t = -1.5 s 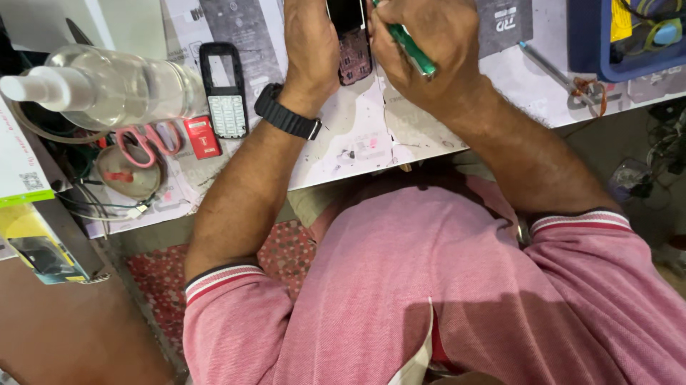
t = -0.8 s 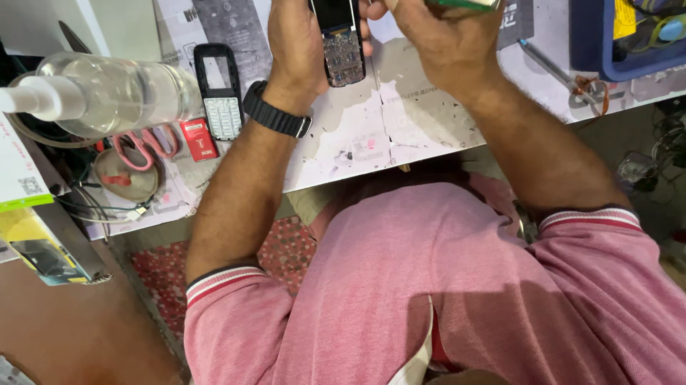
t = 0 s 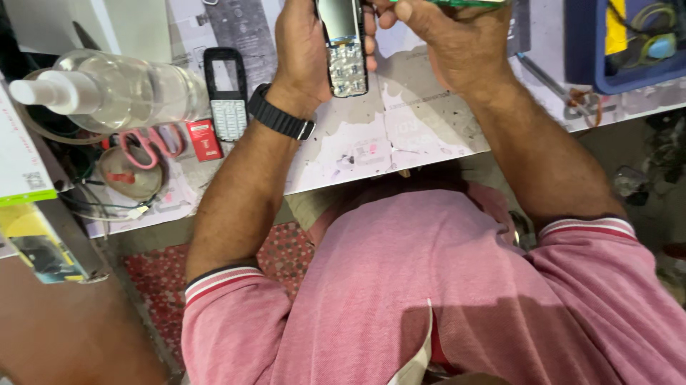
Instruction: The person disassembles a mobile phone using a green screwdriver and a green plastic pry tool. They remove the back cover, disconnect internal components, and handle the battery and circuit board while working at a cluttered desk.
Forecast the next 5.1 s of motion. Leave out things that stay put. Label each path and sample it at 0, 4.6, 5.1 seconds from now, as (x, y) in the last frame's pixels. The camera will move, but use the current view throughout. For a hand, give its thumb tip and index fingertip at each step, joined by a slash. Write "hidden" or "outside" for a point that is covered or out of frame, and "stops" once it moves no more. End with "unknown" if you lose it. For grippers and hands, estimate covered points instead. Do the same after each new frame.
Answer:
opened black keypad phone: (343, 43) (375, 47) (357, 32)
green screwdriver: (445, 2) hidden (431, 30)
left hand: outside/(366, 7) (372, 37)/(378, 47) unknown

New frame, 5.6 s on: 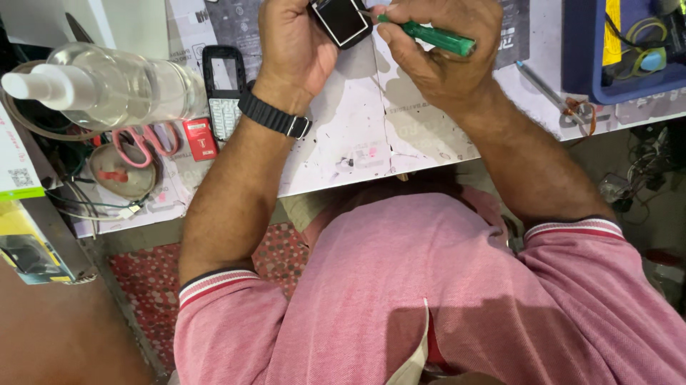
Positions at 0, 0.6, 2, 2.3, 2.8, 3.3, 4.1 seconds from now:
opened black keypad phone: (337, 13) (346, 4) outside outside outside outside outside
green screwdriver: (421, 33) (426, 20) (401, 35) (397, 37) (389, 40) outside outside
right hand: (385, 20)/(389, 11) (384, 9)/outside (376, 4)/outside (378, 9)/(388, 1) (373, 6)/(379, 1) outside outside

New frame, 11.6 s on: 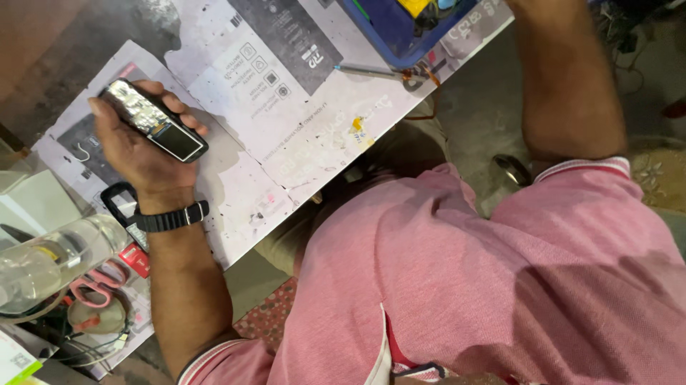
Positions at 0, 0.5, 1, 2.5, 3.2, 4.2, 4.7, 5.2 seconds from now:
opened black keypad phone: (153, 121) (189, 102) (182, 111) (172, 107) (195, 121) stops
green screwdriver: hidden (205, 88) hidden (197, 54) (234, 66) (237, 53) (213, 72) (208, 91)
left hand: (87, 105)/(155, 98) (130, 81)/(188, 76) (132, 94)/(173, 86) (100, 82)/(162, 65) (150, 102)/(194, 96) (129, 97)/(189, 88) (129, 100)/(182, 91) (142, 104)/(182, 96)

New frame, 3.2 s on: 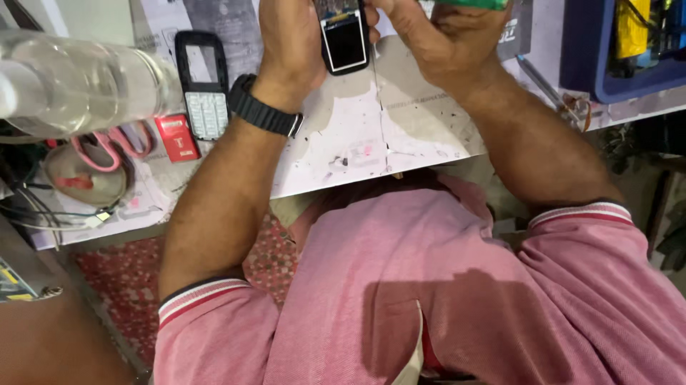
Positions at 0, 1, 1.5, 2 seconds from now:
opened black keypad phone: (341, 21) (356, 20) (345, 14) (342, 19)
green screwdriver: (461, 2) outside outside (436, 10)
right hand: outside/(405, 8) outside outside outside

